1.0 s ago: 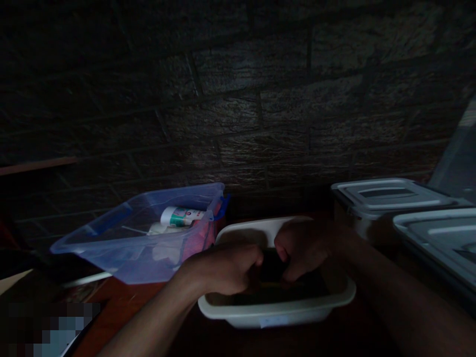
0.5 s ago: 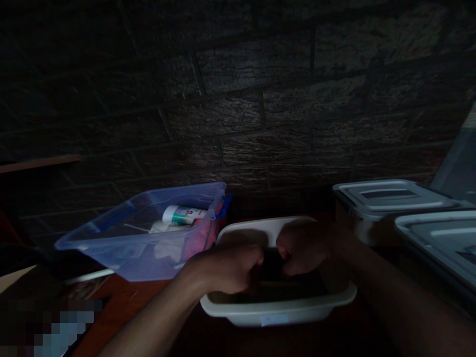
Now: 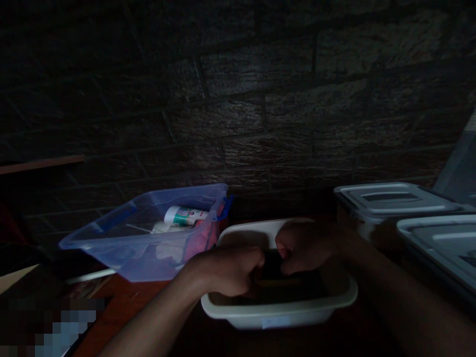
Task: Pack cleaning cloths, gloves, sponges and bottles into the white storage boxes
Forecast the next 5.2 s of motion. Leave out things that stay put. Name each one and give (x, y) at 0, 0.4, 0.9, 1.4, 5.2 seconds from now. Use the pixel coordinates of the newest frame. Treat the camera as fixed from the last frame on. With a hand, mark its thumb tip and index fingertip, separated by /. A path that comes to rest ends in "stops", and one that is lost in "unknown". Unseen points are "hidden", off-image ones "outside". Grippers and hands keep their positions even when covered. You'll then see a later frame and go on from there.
left hand: (256, 293)/(263, 279) (257, 296)/(254, 281) (277, 276)/(271, 262) (273, 264)/(272, 249) (178, 201)/(176, 201)
right hand: (290, 273)/(288, 264) (290, 276)/(285, 269) (268, 245)/(275, 244) (270, 225)/(267, 228) (263, 207)/(259, 210)

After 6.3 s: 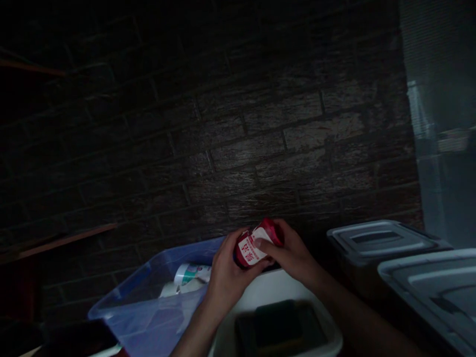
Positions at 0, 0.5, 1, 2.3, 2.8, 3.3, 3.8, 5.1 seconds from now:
red bottle with white label: (258, 244) (252, 250) (253, 275) (256, 254) (251, 256) (251, 253) (249, 256) (254, 253)
left hand: (263, 259)/(248, 229) (245, 252)/(240, 226) (241, 249)/(253, 244) (244, 247)/(249, 235) (244, 249)/(240, 227) (241, 245)/(240, 226) (238, 244)/(240, 227) (246, 251)/(243, 231)
right hand: (259, 241)/(264, 226) (256, 259)/(257, 245) (255, 293)/(250, 278) (255, 272)/(250, 261) (250, 279)/(250, 255) (251, 271)/(251, 252) (251, 275)/(248, 249) (260, 244)/(260, 237)

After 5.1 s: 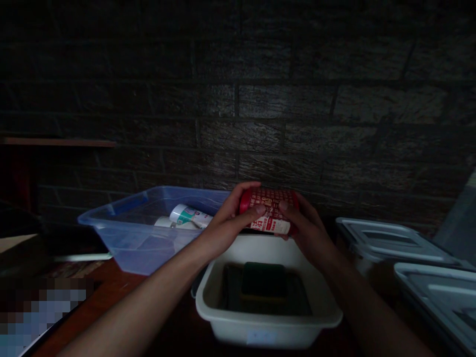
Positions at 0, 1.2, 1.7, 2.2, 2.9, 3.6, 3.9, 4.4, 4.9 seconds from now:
left hand: (264, 206)/(261, 186) (279, 233)/(272, 191) (279, 231)/(268, 187) (271, 217)/(264, 190) (273, 216)/(260, 184) (276, 229)/(272, 199) (273, 231)/(269, 198) (272, 216)/(261, 181) (274, 227)/(274, 187)
right hand: (281, 204)/(278, 198) (289, 203)/(281, 193) (289, 199)/(283, 196) unknown

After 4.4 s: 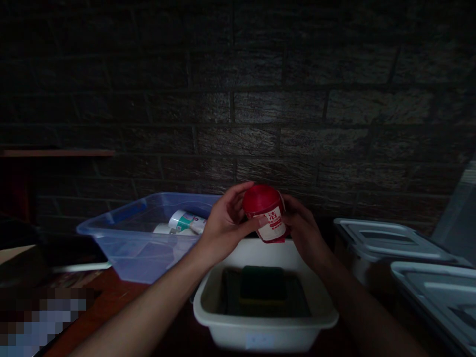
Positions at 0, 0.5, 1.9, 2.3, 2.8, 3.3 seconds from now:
left hand: (268, 220)/(256, 186) (270, 230)/(268, 191) (271, 220)/(268, 197) (275, 233)/(261, 191) (262, 216)/(260, 190) (255, 203)/(260, 197)
right hand: (280, 216)/(273, 198) (264, 233)/(271, 189) (263, 223)/(265, 202) (257, 244)/(263, 197) (257, 240)/(260, 210) (266, 220)/(270, 204)

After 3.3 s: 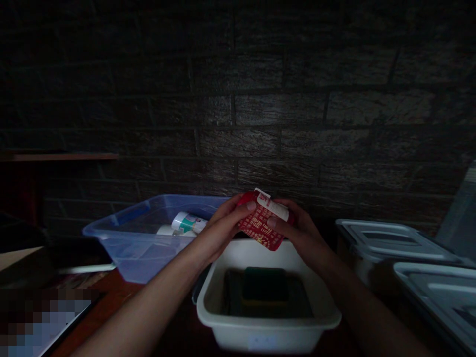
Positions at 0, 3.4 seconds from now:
red bottle with white label: (263, 220) (271, 301)
left hand: (257, 204)/(262, 198) (250, 307)/(258, 307)
right hand: (268, 221)/(272, 205) (288, 306)/(280, 300)

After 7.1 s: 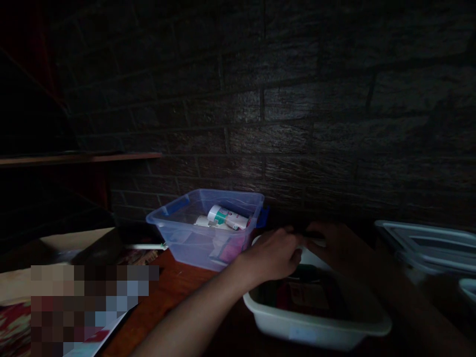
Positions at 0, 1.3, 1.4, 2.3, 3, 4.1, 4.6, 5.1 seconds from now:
white box lid with grey handle: (469, 289) (469, 289) (469, 289) (469, 289) (469, 289) hidden hidden (353, 231)
left hand: (300, 253)/(306, 249) (288, 261)/(290, 245) (288, 260)/(289, 243) (299, 259)/(297, 244) (311, 253)/(306, 237) (285, 258)/(288, 249) (282, 250)/(285, 239) (309, 263)/(307, 232)
right hand: (306, 239)/(306, 237) (334, 268)/(319, 245) (335, 267)/(320, 245) (348, 273)/(332, 248) outside unknown

